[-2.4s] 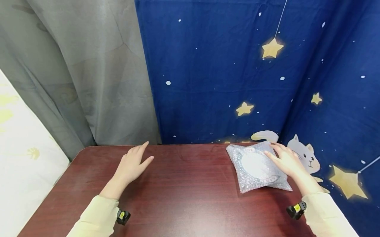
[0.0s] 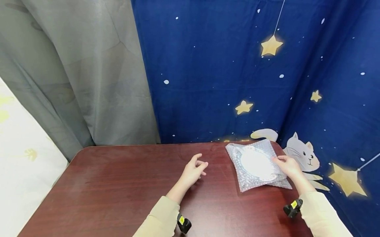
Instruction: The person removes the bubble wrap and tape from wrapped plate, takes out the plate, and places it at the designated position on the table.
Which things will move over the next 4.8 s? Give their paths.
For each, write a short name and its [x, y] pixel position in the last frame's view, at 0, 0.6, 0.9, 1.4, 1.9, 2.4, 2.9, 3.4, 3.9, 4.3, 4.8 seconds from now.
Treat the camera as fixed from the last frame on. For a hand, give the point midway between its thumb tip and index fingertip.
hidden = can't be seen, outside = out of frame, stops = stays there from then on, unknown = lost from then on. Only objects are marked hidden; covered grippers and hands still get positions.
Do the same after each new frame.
left hand: [201, 159] [212, 163] [216, 164] [223, 163] [228, 165] [229, 164] [232, 165] [233, 164] [234, 163] [233, 163] [230, 162]

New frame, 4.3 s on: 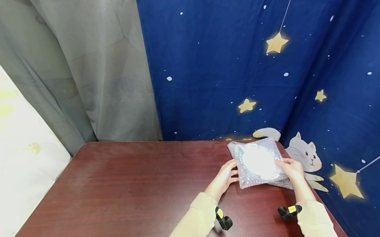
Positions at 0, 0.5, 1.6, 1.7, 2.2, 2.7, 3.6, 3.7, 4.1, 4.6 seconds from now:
white plate with green rim: [258, 160] [256, 159] [248, 161] [246, 160] [243, 165] [236, 167] [223, 171] [222, 171] [214, 174] [208, 177]
bubble wrap sheet: [258, 162] [256, 161] [248, 163] [246, 162] [243, 167] [236, 168] [223, 172] [221, 173] [214, 175] [207, 178]
left hand: [235, 162] [231, 161] [225, 162] [224, 161] [219, 165] [212, 166] [198, 172] [197, 173] [191, 175] [184, 178]
right hand: [277, 161] [275, 160] [266, 165] [265, 165] [261, 169] [255, 170] [241, 174] [239, 174] [233, 177] [226, 180]

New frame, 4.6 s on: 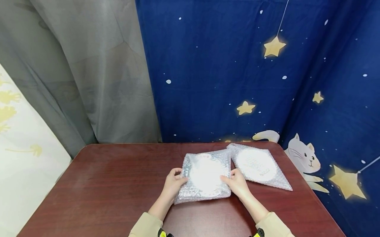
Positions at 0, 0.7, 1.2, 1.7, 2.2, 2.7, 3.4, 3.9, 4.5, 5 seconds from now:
white plate with green rim: [205, 174] [199, 175] [197, 174] stops
bubble wrap sheet: [205, 176] [199, 176] [196, 175] stops
left hand: [183, 175] [176, 176] [174, 176] stops
right hand: [223, 178] [216, 177] [213, 176] [213, 175] [212, 175] [212, 175] [215, 172] [210, 167] [197, 180] [196, 183]

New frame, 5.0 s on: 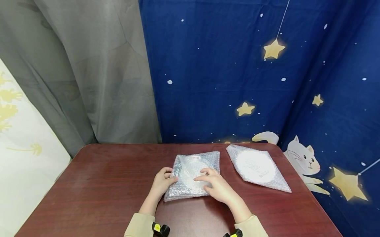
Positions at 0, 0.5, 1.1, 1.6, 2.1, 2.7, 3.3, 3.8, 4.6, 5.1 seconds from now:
right hand: [196, 184] [196, 185] [196, 187] [197, 187] [198, 187] [200, 187] [201, 188] [204, 187] [199, 180] [201, 174]

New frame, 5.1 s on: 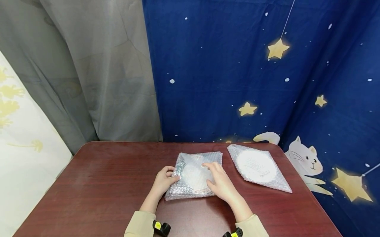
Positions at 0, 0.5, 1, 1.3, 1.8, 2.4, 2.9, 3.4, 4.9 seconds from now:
left hand: [174, 174] [174, 173] [175, 173] [175, 174] [175, 177] [178, 179] [178, 180] [175, 178] [157, 170]
right hand: [202, 173] [209, 170] [210, 170] [212, 170] [218, 167] [223, 164] [226, 164] [225, 168] [224, 179]

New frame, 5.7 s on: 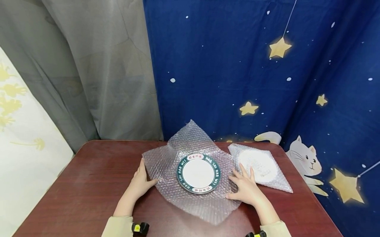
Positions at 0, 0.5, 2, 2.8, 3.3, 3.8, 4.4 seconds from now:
left hand: [145, 170] [142, 170] [151, 180] [165, 177] [172, 173] [176, 172] [177, 174]

